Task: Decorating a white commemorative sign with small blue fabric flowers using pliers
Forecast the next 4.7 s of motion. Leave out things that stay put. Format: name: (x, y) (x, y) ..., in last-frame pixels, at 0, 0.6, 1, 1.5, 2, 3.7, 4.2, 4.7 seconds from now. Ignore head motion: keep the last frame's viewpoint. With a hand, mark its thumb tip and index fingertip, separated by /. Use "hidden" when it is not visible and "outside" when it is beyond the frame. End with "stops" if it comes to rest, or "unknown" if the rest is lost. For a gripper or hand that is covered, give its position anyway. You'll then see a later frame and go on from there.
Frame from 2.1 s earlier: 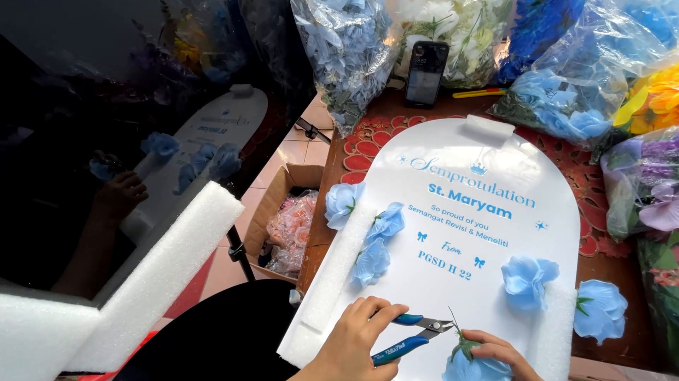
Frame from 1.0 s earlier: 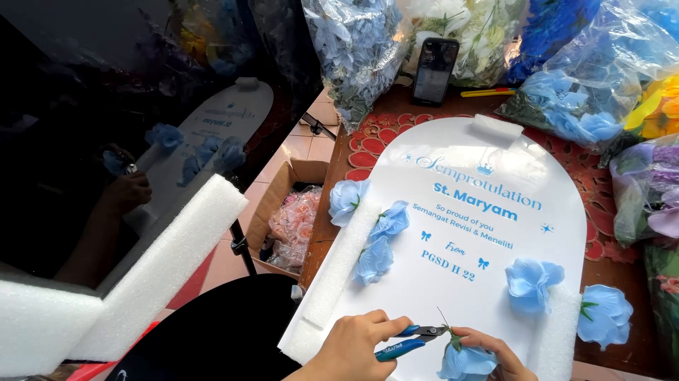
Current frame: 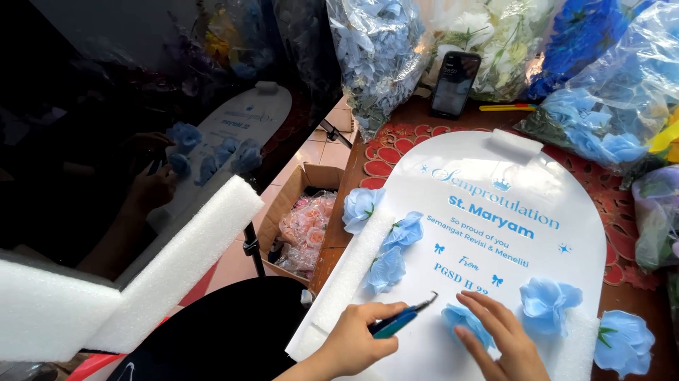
blue-handled cutting pliers: (401, 319) (408, 317) (411, 323) (413, 322) (416, 325) (410, 318) stops
left hand: (393, 340)/(406, 308) (405, 338)/(411, 298) (393, 308)/(407, 298) (413, 341)/(404, 300) (415, 346)/(408, 301) (328, 255)/(331, 258) (276, 229)/(276, 225) (297, 220)/(300, 221)
right hand: (458, 335)/(457, 297) (472, 302)/(466, 302) (476, 316)/(476, 310) (477, 328)/(478, 323) (458, 247)/(456, 252) unknown

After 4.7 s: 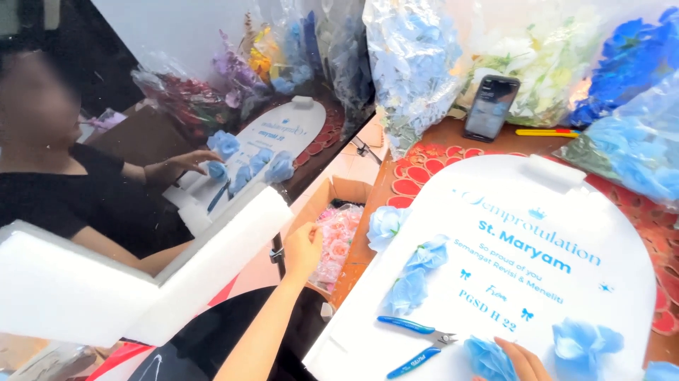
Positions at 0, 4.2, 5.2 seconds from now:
blue-handled cutting pliers: (421, 343) (458, 377) outside
light blue fabric rose with wire stem: (489, 359) outside outside
left hand: (318, 231)/(321, 232) outside/(476, 357) outside/(482, 366)
right hand: (479, 375)/(496, 337) outside/(496, 371) outside/(500, 367)

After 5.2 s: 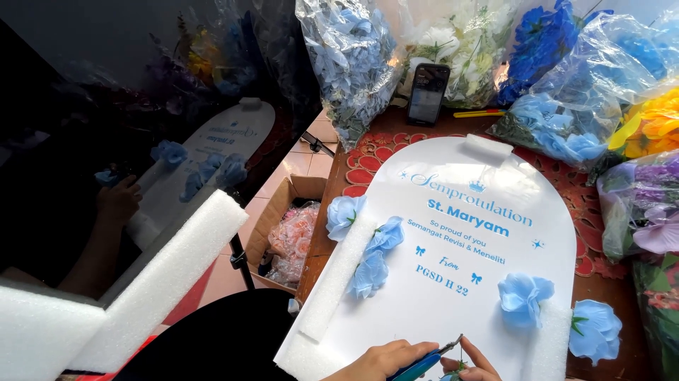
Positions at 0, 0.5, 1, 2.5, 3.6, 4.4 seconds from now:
blue-handled cutting pliers: (426, 362) (428, 362) (423, 358) (373, 306) (331, 281) (310, 261)
light blue fabric rose with wire stem: (454, 376) (454, 377) (446, 379) (402, 336) (358, 280) (337, 265)
left hand: outside/(438, 341) (424, 378)/(439, 349) (428, 358)/(431, 361) (376, 315)/(384, 313) (328, 265)/(341, 286) (318, 259)/(311, 263)
right hand: (464, 369)/(460, 338) (463, 374)/(456, 342) (448, 380)/(449, 367) (405, 337)/(385, 307) (349, 277)/(348, 265) (333, 273)/(323, 253)

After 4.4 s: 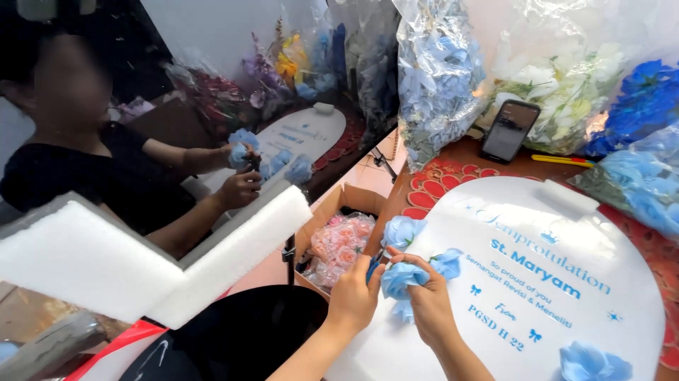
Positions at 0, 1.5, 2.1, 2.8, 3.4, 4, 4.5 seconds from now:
blue-handled cutting pliers: (373, 269) (389, 276) (407, 311) (334, 260) (333, 226) (334, 228) (378, 243)
light blue fabric rose with wire stem: (403, 279) (424, 301) (479, 316) (492, 338) (541, 368) (545, 378) outside
left hand: (383, 269)/(373, 271) (400, 279)/(382, 267) (406, 307)/(408, 327) (337, 231)/(343, 251) (344, 234)/(320, 210) (343, 235)/(324, 203) (386, 265)/(381, 223)
right hand: (398, 286)/(392, 264) (425, 304)/(419, 278) (470, 302)/(459, 301) (481, 330)/(477, 310) (533, 362)/(529, 339) (539, 374)/(533, 348) (549, 379)/(540, 355)

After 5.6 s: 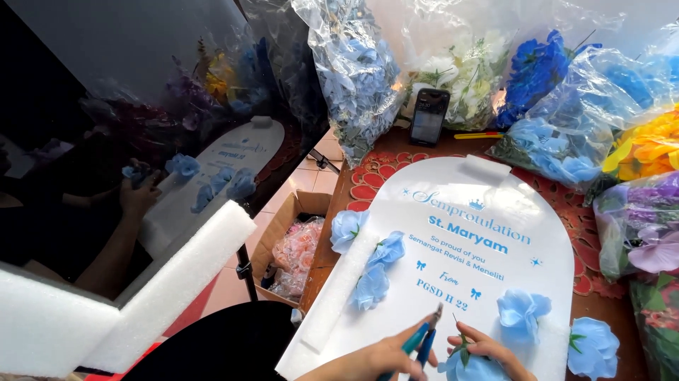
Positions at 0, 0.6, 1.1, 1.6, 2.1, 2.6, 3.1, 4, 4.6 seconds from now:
blue-handled cutting pliers: (422, 338) (422, 347) (419, 346) (416, 344) (417, 343) (418, 338) (408, 332) (414, 341) (412, 348)
light blue fabric rose with wire stem: (473, 368) (476, 369) (473, 368) (471, 369) (469, 368) (467, 366) (473, 369) (510, 378) (495, 380)
left hand: (416, 360)/(438, 317) (407, 374)/(442, 327) (401, 373)/(438, 326) (402, 371)/(435, 322) (406, 373)/(436, 322) (403, 366)/(431, 315) (400, 364)/(427, 313) (402, 368)/(424, 324) (403, 372)/(426, 339)
right hand: (469, 346)/(458, 323) (476, 346)/(460, 324) (472, 346)/(455, 324) (471, 345)/(455, 324) (469, 344)/(453, 325) (480, 361)/(458, 335) (473, 345)/(454, 327) (516, 354)/(492, 338) (495, 367)/(481, 346)

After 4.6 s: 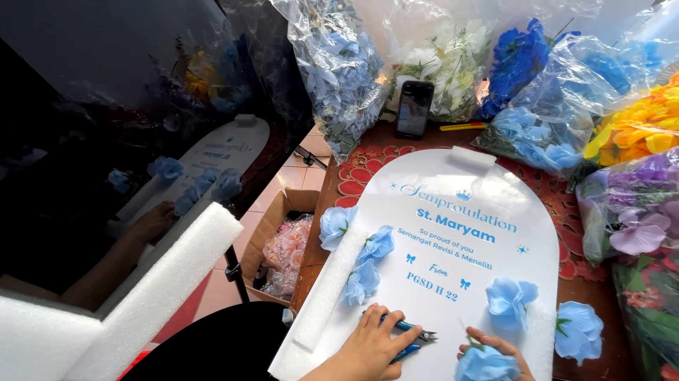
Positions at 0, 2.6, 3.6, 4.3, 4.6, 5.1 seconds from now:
light blue fabric rose with wire stem: (487, 365) (353, 221) (357, 227) (353, 230) (359, 224) (526, 347)
left hand: (397, 363)/(418, 329) (350, 223)/(350, 229) (350, 231)/(352, 223) (342, 249)/(356, 225) (356, 239)/(357, 231) (516, 362)/(524, 339)

